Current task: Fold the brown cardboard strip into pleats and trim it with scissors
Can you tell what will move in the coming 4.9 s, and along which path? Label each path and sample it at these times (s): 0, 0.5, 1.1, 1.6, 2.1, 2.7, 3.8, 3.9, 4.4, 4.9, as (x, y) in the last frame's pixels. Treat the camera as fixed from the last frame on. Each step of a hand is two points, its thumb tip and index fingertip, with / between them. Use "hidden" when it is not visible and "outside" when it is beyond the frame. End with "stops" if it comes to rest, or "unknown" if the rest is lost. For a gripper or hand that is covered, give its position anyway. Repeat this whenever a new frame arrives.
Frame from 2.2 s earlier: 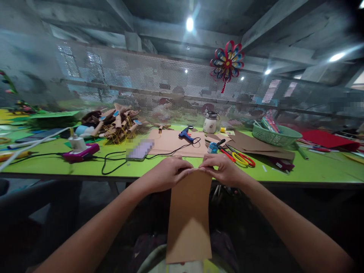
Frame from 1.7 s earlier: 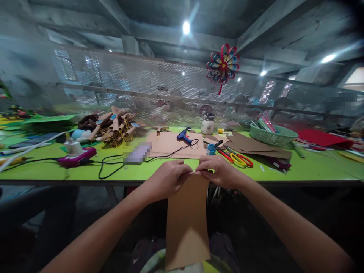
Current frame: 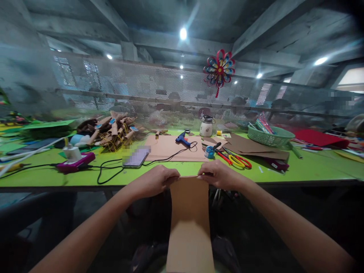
brown cardboard strip: (191, 224) (194, 221) (195, 219) (221, 207) (207, 210) (192, 221) (189, 222) stops
left hand: (176, 180)/(175, 185) (177, 176)/(173, 183) (181, 176)/(174, 181) (186, 174)/(183, 182) (208, 179)/(207, 183) (184, 170)/(185, 170) (185, 171)/(185, 172) stops
right hand: (200, 177)/(199, 180) (204, 173)/(206, 175) (208, 173)/(208, 176) (218, 173)/(201, 153) (208, 173)/(208, 176) (189, 170)/(190, 172) (191, 170)/(188, 172) (192, 170)/(189, 173) (192, 171)/(191, 172) (193, 172)/(193, 171)

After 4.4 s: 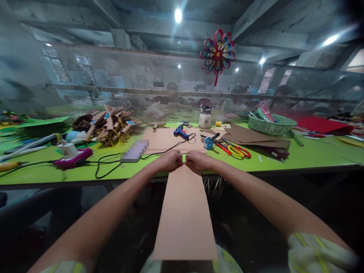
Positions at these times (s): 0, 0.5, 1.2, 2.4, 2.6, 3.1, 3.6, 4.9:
brown cardboard strip: (185, 212) (187, 212) (189, 212) (188, 210) (193, 207) (197, 206) (203, 204) (194, 210)
left hand: (181, 163)/(180, 165) (180, 163)/(179, 164) (181, 163)/(181, 165) (175, 167)/(180, 167) (177, 162)/(180, 164) (191, 159)/(179, 168) (191, 159)/(183, 168) (179, 182)/(189, 180)
right hand: (189, 163)/(188, 164) (191, 164)/(191, 163) (194, 163)/(194, 164) (197, 166)/(194, 166) (197, 165)/(196, 166) (198, 165)/(194, 164) (203, 158)/(196, 155) (201, 176)/(199, 179)

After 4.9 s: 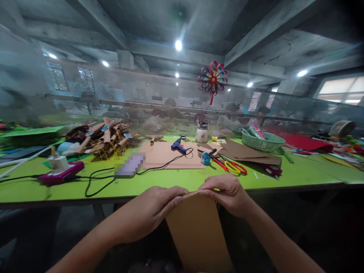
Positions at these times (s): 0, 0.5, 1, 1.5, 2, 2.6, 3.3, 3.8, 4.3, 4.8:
brown cardboard strip: (197, 234) (198, 239) (192, 227) (182, 210) (172, 225) (175, 222) (177, 233) (184, 236) (185, 237) (181, 242)
left hand: (182, 201)/(190, 199) (175, 205)/(175, 212) (171, 199)/(170, 206) (170, 193)/(165, 203) (167, 195)/(175, 194) (167, 209)/(176, 207) (176, 219)/(176, 223) (181, 222)/(181, 231) unknown
right hand: (203, 195)/(200, 198) (206, 195)/(202, 195) (206, 197)/(206, 203) (191, 195)/(196, 198) (183, 200)/(178, 195) (181, 212)/(179, 213) (183, 225)/(188, 231) (198, 232)/(198, 236) (195, 240)/(195, 244) (201, 226)/(199, 233)

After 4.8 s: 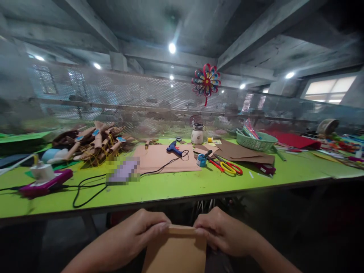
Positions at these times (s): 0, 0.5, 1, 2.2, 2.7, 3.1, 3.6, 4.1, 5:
brown cardboard strip: (177, 251) (171, 253) (167, 247) (192, 238) (194, 235) (184, 237) stops
left hand: (168, 226)/(170, 232) (168, 213)/(172, 218) (169, 201)/(172, 208) (183, 192)/(177, 201) (178, 179)/(178, 183) (180, 179)/(178, 183) (176, 182)/(177, 183) (175, 182)/(175, 183) (170, 183)/(172, 185)
right hand: (197, 232)/(196, 239) (194, 216)/(193, 223) (186, 211)/(186, 203) (193, 186)/(188, 189) (189, 178)/(189, 181) (187, 180)/(186, 181) (184, 181)/(183, 182) (183, 182)/(185, 183) (188, 183)/(188, 182)

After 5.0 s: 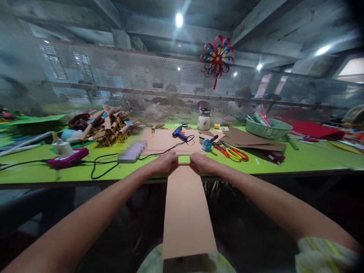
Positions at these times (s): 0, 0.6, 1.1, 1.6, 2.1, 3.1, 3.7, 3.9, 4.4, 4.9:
brown cardboard strip: (187, 211) (187, 211) (187, 211) (187, 210) (187, 210) (196, 218) (194, 215) (190, 214) (209, 214) (216, 232)
left hand: (174, 164)/(176, 166) (174, 167)/(176, 168) (174, 168)/(176, 171) (186, 160)/(177, 166) (188, 165)/(181, 171) (185, 180)/(181, 184) (176, 176)/(174, 181) (176, 173)/(174, 179) (180, 179)/(176, 187) (210, 213)/(207, 218)
right hand: (191, 165)/(192, 164) (192, 167)/(193, 166) (194, 168)/(195, 168) (195, 166)/(195, 167) (193, 163)/(192, 164) (203, 178)/(202, 181) (202, 177)/(199, 178) (202, 173)/(198, 176) (233, 168)/(209, 165) (245, 258)/(218, 225)

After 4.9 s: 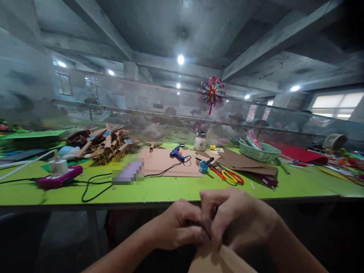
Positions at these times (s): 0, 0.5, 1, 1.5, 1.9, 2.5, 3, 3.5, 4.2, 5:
brown cardboard strip: (216, 259) (195, 229) (188, 244) (186, 244) (185, 243) (185, 243) (185, 242) (185, 241) (185, 244) (184, 214)
left hand: (210, 237)/(207, 247) (182, 177)/(183, 176) (184, 187)/(179, 191) (181, 188)/(181, 188) (180, 187)/(180, 188) (177, 187)/(180, 190) (175, 188)/(179, 190) (172, 189)/(176, 191) (182, 182)/(175, 188) (182, 199)/(183, 201)
right hand: outside/(218, 251) (193, 189)/(192, 190) (185, 188)/(185, 188) (188, 188)/(187, 188) (184, 187)/(184, 188) (188, 188)/(188, 189) (193, 188)/(193, 189) (193, 191)/(193, 192) (194, 191)/(193, 193) (196, 197)/(195, 199)

